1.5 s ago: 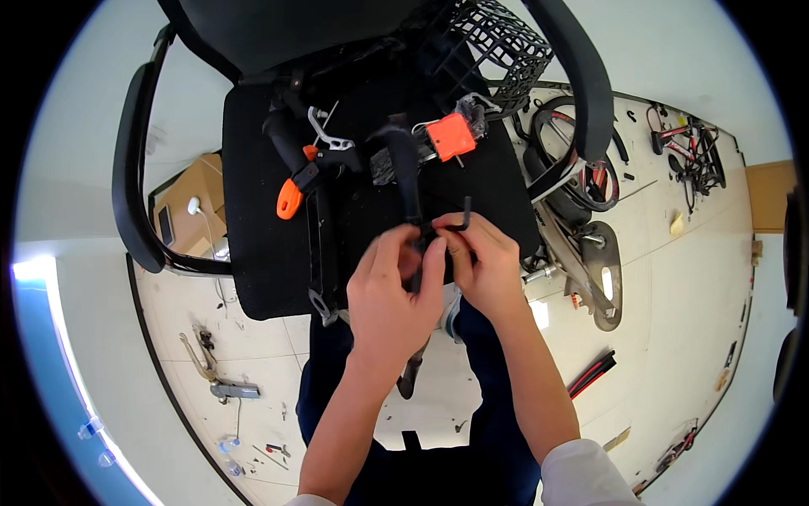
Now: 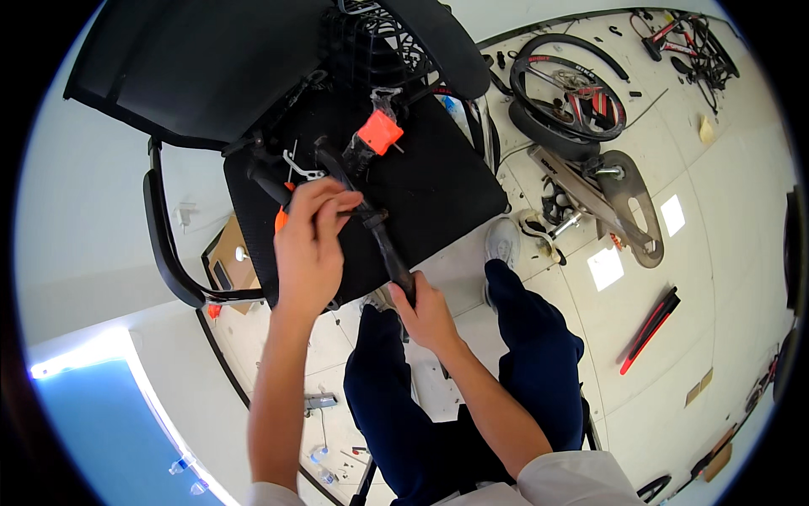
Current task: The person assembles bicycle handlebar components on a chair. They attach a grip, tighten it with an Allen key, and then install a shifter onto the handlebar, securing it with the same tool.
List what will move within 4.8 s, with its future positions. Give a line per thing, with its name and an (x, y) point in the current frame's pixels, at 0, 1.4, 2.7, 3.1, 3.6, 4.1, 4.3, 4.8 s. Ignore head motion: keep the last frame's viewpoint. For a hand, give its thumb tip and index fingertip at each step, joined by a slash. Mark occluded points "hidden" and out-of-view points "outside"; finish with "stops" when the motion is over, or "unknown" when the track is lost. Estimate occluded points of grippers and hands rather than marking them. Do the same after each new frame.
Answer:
black handlebar with ergonomic grips: (397, 269) (395, 267) (406, 255) (400, 261) (434, 265) (430, 268) stops
large black Allen key: (345, 213) (397, 216) hidden hidden hidden hidden hidden (405, 198)
left hand: (330, 198)/(338, 188) (383, 214)/(379, 219) (388, 210)/(393, 212) (398, 241)/(388, 240) (446, 282)/(448, 298) (441, 290)/(442, 307) stops
right hand: (391, 284)/(408, 287) (406, 213)/(413, 215) (404, 210)/(420, 215) (408, 207)/(428, 208) (406, 203)/(427, 200) (413, 203)/(428, 194) (420, 202)/(427, 187) (412, 202)/(410, 190)

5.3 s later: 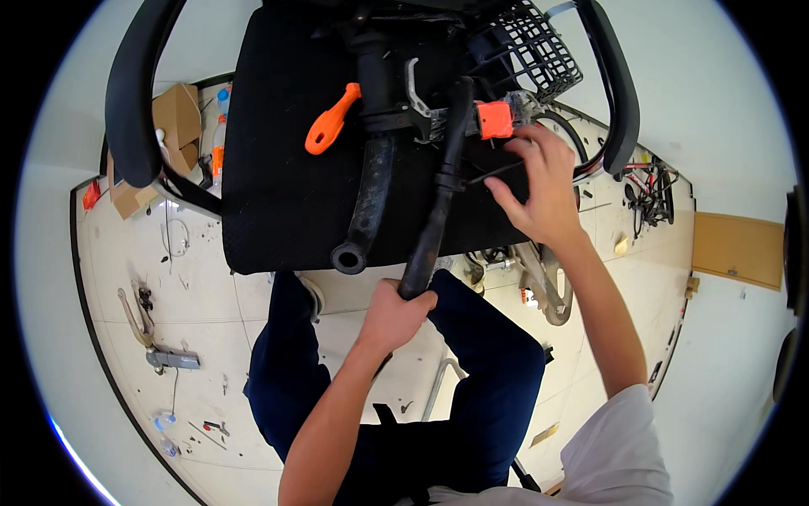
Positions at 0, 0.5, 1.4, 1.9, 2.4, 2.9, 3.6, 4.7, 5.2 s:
black handlebar with ergonomic grips: (421, 263) (395, 256) (411, 238) (419, 231) (424, 233) (439, 232) (424, 229) (420, 222) (433, 221)
large black Allen key: (496, 172) (394, 138) (464, 149) (396, 141) (399, 138) (389, 163) (477, 193) (398, 127) (393, 150)
small rusty bolt: hidden hidden hidden hidden (418, 171) (435, 169) hidden (434, 158) (437, 167)
left hand: (430, 299)/(419, 313) (400, 313)/(385, 318) (449, 113)/(495, 102) (412, 104)/(395, 94) (395, 108)/(402, 84) (396, 168)/(364, 142) (483, 215)/(479, 249) (405, 79)/(387, 81) (390, 131)/(378, 124)
right hand: (499, 178)/(512, 146) (446, 196)/(442, 188) (405, 188)/(400, 214) (404, 200)/(406, 225) (407, 207)/(411, 237) (424, 210)/(423, 242) (412, 191)/(412, 207) (402, 196)/(405, 215) (415, 191)/(413, 210)

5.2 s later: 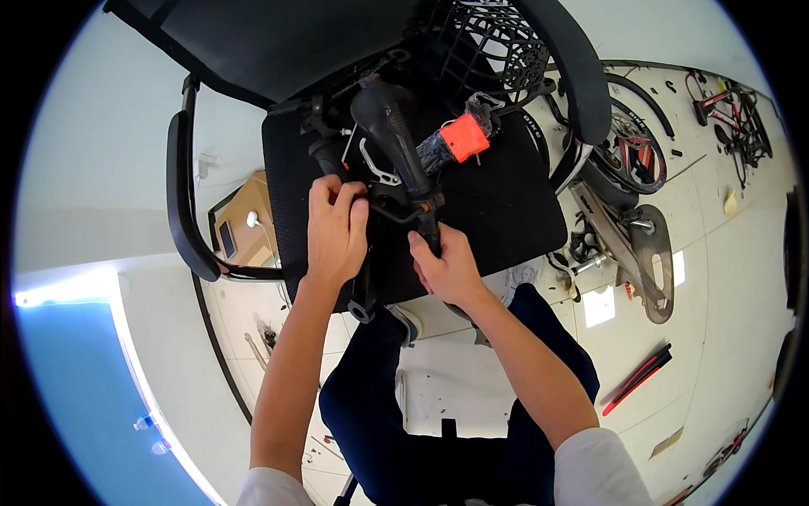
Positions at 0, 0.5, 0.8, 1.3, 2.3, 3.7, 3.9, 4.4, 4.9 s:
black handlebar with ergonomic grips: (435, 257) (416, 253) (412, 255) (408, 257) (408, 257) (409, 257) (405, 259) (405, 259) (411, 259)
large black Allen key: (377, 209) (381, 243) (357, 243) (358, 224) (340, 204) (375, 276) (395, 276) (318, 201) (394, 291)
small rusty bolt: (425, 207) (413, 207) (405, 206) (394, 206) hidden hidden hidden (379, 220) (383, 217)
left hand: (363, 198)/(360, 191) (393, 293)/(382, 297) (342, 258)/(339, 244) (339, 221)/(346, 237) (332, 194)/(349, 197) (360, 215)/(364, 210) (373, 246)/(367, 223) (357, 216)/(343, 225) (364, 218)/(369, 227)
right hand: (407, 236)/(416, 251) (394, 229)/(403, 242) (392, 239)/(407, 246) (381, 246)/(392, 261) (387, 246)/(399, 255) (384, 242)/(390, 240) (374, 250)/(378, 252) (382, 249)/(394, 254) (385, 243)/(393, 248)

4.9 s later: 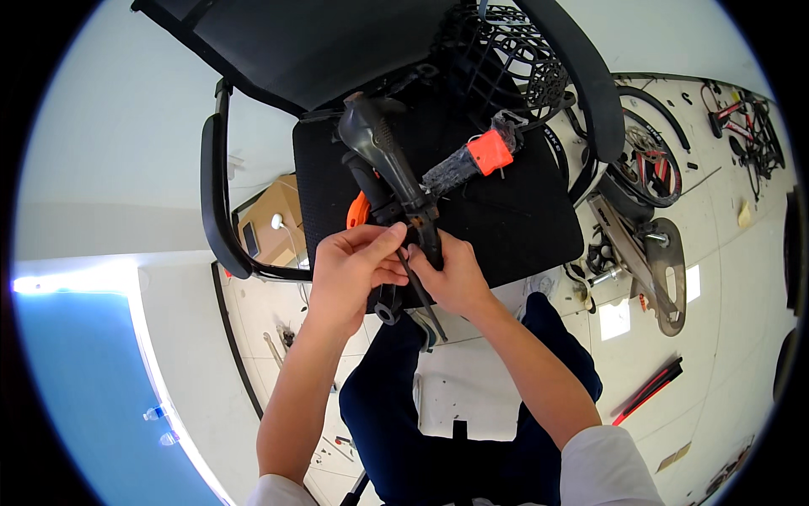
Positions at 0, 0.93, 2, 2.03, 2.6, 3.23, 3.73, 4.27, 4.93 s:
black handlebar with ergonomic grips: (436, 264) (434, 263) (421, 268) (421, 269) (428, 254) (453, 224) (442, 225) stops
large black Allen key: (421, 293) (367, 214) (392, 293) (398, 298) (324, 297) (441, 271) (461, 281) (466, 287) (472, 275)
small rusty bolt: (412, 224) (415, 219) (396, 236) (397, 236) (355, 243) (448, 233) (464, 234) (477, 230) (478, 216)
left hand: (395, 224)/(399, 233) (397, 240)/(386, 228) (388, 243)/(392, 246) (389, 242)/(392, 245) (342, 251)/(348, 260) (429, 247)/(439, 245) (448, 242)/(455, 241) (455, 238)/(464, 239) (454, 232)/(464, 235)
right hand: (412, 249)/(419, 253) (408, 252)/(417, 259) (400, 257)/(415, 268) (400, 257)/(415, 268) (409, 246)/(420, 256) (441, 181)/(456, 199) (460, 223)/(459, 220) (472, 223)/(471, 227) (499, 230)/(494, 223)

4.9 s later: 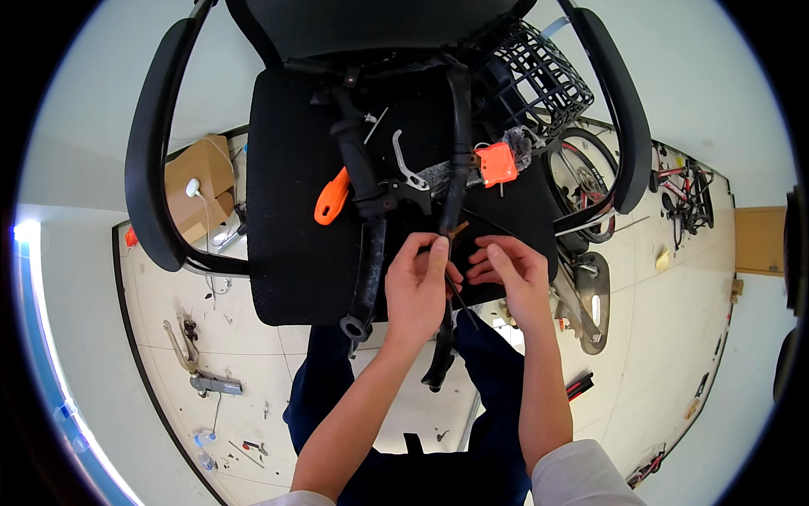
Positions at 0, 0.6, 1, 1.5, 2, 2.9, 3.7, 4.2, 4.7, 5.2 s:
black handlebar with ergonomic grips: (446, 237) (446, 237) (450, 241) (437, 241) (382, 259) (363, 237) (323, 228) (368, 267) (442, 245) (453, 223)
large black Allen key: (458, 291) (468, 294) (546, 301) (532, 305) (552, 349) (504, 350) (508, 360) (511, 367) (545, 320) (529, 176)
small rusty bolt: (460, 228) (456, 231) (519, 266) hidden hidden (557, 367) (562, 374) (522, 369) (516, 309) (490, 170)
left hand: (445, 242)/(450, 246) (449, 248)/(446, 253) (462, 259)/(454, 259) (440, 259)/(435, 252) (396, 243)/(387, 244) (383, 234)/(367, 225) (360, 209)/(334, 201) (378, 241)/(379, 235) (446, 252)/(423, 223) (464, 244)/(434, 217)
right hand: (490, 248)/(480, 239) (464, 297)/(478, 275) (546, 304)/(546, 305) (532, 317)/(526, 326) (543, 349)/(541, 351) (504, 354)/(497, 362) (552, 375)/(555, 377) (504, 373)/(503, 373) (524, 335)/(531, 326) (502, 181)/(507, 173)

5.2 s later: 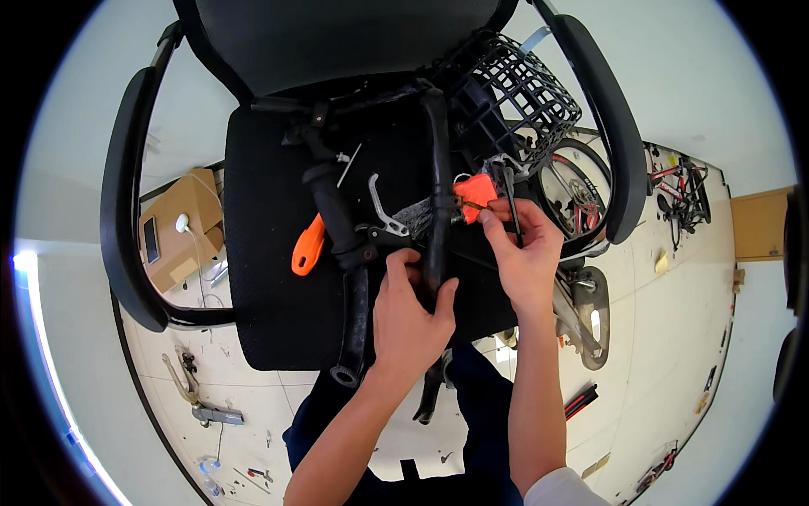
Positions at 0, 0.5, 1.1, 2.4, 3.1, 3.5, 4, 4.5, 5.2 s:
large black Allen key: (513, 209) (484, 212) (467, 214) (510, 200) (499, 217) (502, 227) (487, 226) (501, 219) (442, 229)
small rusty bolt: (471, 205) (453, 215) (448, 216) (447, 220) (448, 218) (449, 218) hidden hidden hidden
left hand: (448, 285)/(416, 259) (446, 293)/(416, 262) (453, 297)/(422, 264) (451, 296)/(420, 263) (453, 297)/(421, 263) (452, 297)/(419, 263) (453, 297)/(421, 263) (453, 296)/(421, 261) (457, 226)/(442, 213)
right hand: (484, 217)/(489, 207) (467, 226)/(472, 214) (452, 223)/(459, 212) (502, 202)/(499, 193) (478, 218)/(477, 205) (470, 223)/(474, 211) (462, 218)/(460, 209) (458, 215)/(469, 207) (441, 231)/(437, 207)

